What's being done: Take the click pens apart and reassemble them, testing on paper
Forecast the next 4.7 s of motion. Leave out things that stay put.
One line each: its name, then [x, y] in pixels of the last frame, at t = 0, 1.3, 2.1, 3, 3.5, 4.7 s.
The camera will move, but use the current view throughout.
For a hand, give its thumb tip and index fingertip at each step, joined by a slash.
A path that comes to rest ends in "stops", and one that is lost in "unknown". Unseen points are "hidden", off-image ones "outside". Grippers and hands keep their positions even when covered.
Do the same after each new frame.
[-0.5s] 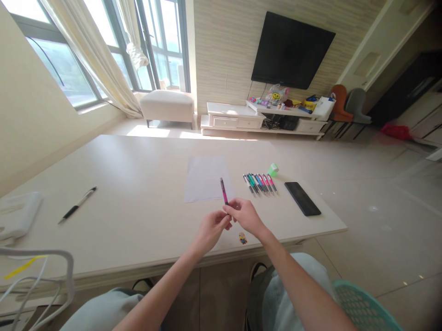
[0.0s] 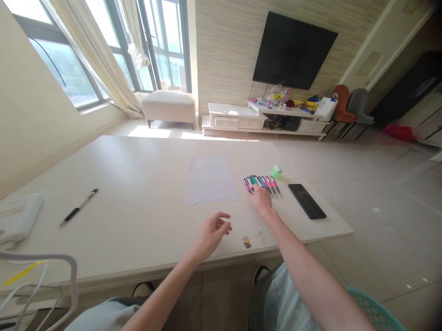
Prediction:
white and black click pen: [79, 208] hidden [225, 202] [218, 227] [215, 221] [220, 218]
right hand: [250, 193]/[251, 190] [237, 196]/[238, 200] [237, 192]/[239, 206] [219, 216]/[229, 230] [218, 211]/[226, 230] [223, 208]/[230, 222]

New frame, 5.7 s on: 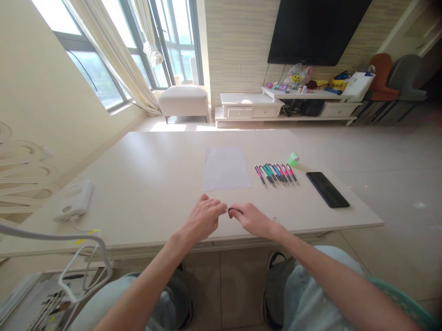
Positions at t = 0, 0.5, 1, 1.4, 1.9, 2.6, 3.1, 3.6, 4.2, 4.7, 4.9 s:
white and black click pen: [227, 210] [227, 208] [223, 207] [226, 204] [224, 210] [229, 203] [219, 198] [224, 196] stops
left hand: [217, 212]/[223, 216] [215, 211]/[225, 212] [216, 208]/[222, 214] [214, 205]/[225, 207] [216, 208]/[223, 213] [213, 208]/[224, 211] [213, 200]/[221, 204] [216, 199]/[226, 197] [221, 197]/[229, 195] [229, 199]/[234, 195] [228, 198]/[231, 196]
right hand: [229, 212]/[231, 221] [231, 207]/[232, 218] [229, 210]/[226, 218] [230, 203]/[231, 214] [226, 207]/[222, 221] [227, 206]/[230, 216] [232, 195]/[230, 209] [232, 193]/[231, 195] [232, 191]/[233, 190] [236, 193]/[238, 189] [236, 190]/[237, 194]

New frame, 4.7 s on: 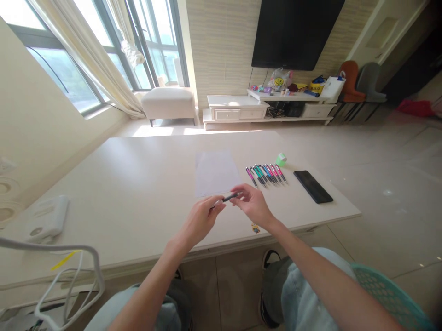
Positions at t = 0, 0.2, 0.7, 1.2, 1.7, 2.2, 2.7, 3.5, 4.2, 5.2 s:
white and black click pen: [222, 200] [221, 202] [217, 193] [220, 201] [217, 202] [220, 203] [221, 204] [220, 208] [221, 210] [226, 213]
black pen grip section: hidden hidden hidden hidden hidden hidden hidden [248, 185] [244, 198] [244, 197]
left hand: [223, 205]/[227, 200] [222, 204]/[225, 201] [217, 195]/[219, 194] [219, 202]/[222, 201] [217, 206]/[220, 203] [220, 208]/[222, 206] [220, 209]/[222, 207] [227, 207]/[229, 211] [227, 209]/[229, 212] [233, 211]/[235, 216]
right hand: [230, 199]/[231, 194] [229, 196]/[230, 199] [228, 188]/[228, 192] [232, 194]/[231, 197] [228, 201]/[228, 198] [230, 203]/[230, 201] [231, 204]/[233, 198] [256, 186]/[255, 183] [247, 204]/[246, 202] [238, 199]/[236, 198]

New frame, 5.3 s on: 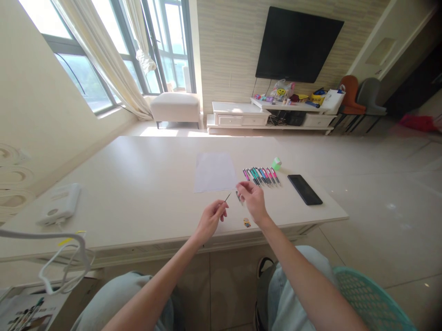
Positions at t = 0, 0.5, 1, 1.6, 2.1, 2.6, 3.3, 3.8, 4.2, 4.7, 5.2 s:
white and black click pen: [222, 206] [218, 205] [220, 206] [213, 208] [217, 205] [219, 205] [219, 205] [219, 205] [219, 201] [215, 203] [222, 206]
thin pen ink refill: [227, 198] [223, 196] [224, 196] [230, 199] [232, 203] [232, 203] [232, 203] [232, 203] [230, 199] [227, 197] [237, 187]
left hand: [226, 204]/[228, 209] [223, 202]/[225, 208] [225, 203]/[227, 208] [217, 200]/[216, 199] [221, 200]/[219, 199] [220, 201]/[216, 204] [223, 294]/[221, 297] [221, 231]/[220, 237] [225, 203]/[215, 204] [220, 201]/[218, 203] [228, 208]/[227, 208]
right hand: [238, 186]/[237, 187] [236, 197]/[236, 199] [223, 201]/[222, 201] [230, 202]/[229, 201] [253, 189]/[251, 191] [267, 195]/[266, 200] [242, 295]/[242, 293] [240, 229]/[240, 231] [230, 205]/[233, 202] [233, 201]/[232, 202] [235, 191]/[234, 192]

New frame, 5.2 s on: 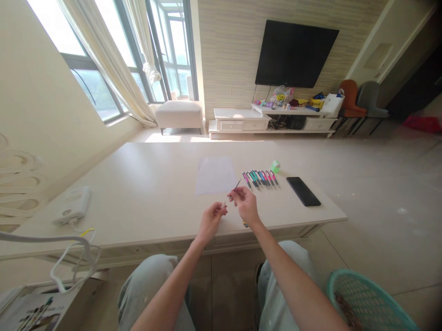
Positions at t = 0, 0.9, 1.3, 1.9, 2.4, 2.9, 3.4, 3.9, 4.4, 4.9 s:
black pen grip section: [237, 198] [236, 199] [238, 197] [237, 199] [237, 199] [237, 199] [236, 197] [234, 187] [238, 190] [234, 193]
thin pen ink refill: [235, 188] [217, 193] [216, 193] [225, 198] [228, 200] [228, 201] [228, 199] [222, 196] [229, 198] [229, 200]
right hand: [233, 192]/[233, 193] [240, 200]/[239, 196] [236, 199]/[236, 197] [239, 191]/[238, 192] [242, 192]/[239, 192] [235, 198]/[232, 197] [237, 196]/[236, 189] [237, 191]/[238, 191] [243, 188]/[242, 185] [239, 192]/[238, 190]

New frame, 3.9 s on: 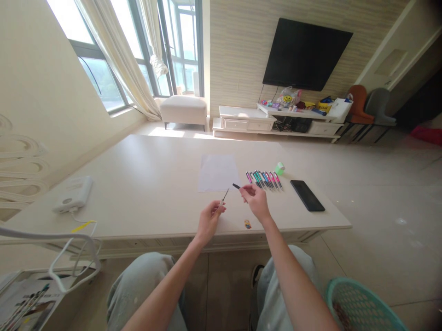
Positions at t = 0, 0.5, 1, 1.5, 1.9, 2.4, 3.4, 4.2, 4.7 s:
white and black click pen: [220, 205] [223, 208] [223, 209] [224, 208] [226, 206] [226, 203] [229, 205] [231, 204] [226, 200]
black pen grip section: [238, 187] [243, 189] [239, 193] [233, 200] hidden hidden hidden hidden hidden
left hand: [225, 206]/[225, 205] [228, 209]/[229, 208] [227, 210]/[229, 207] [227, 209]/[229, 207] [228, 210]/[230, 207] [229, 209]/[229, 207] [232, 210]/[231, 208] [234, 209]/[235, 209] [230, 206]/[230, 205]
right hand: [241, 190]/[242, 191] [248, 188]/[247, 185] [244, 191]/[242, 190] [236, 198]/[234, 197] [236, 193]/[237, 196] [239, 192]/[238, 191] [239, 191]/[236, 192] [240, 190]/[235, 189] [236, 192]/[233, 190]

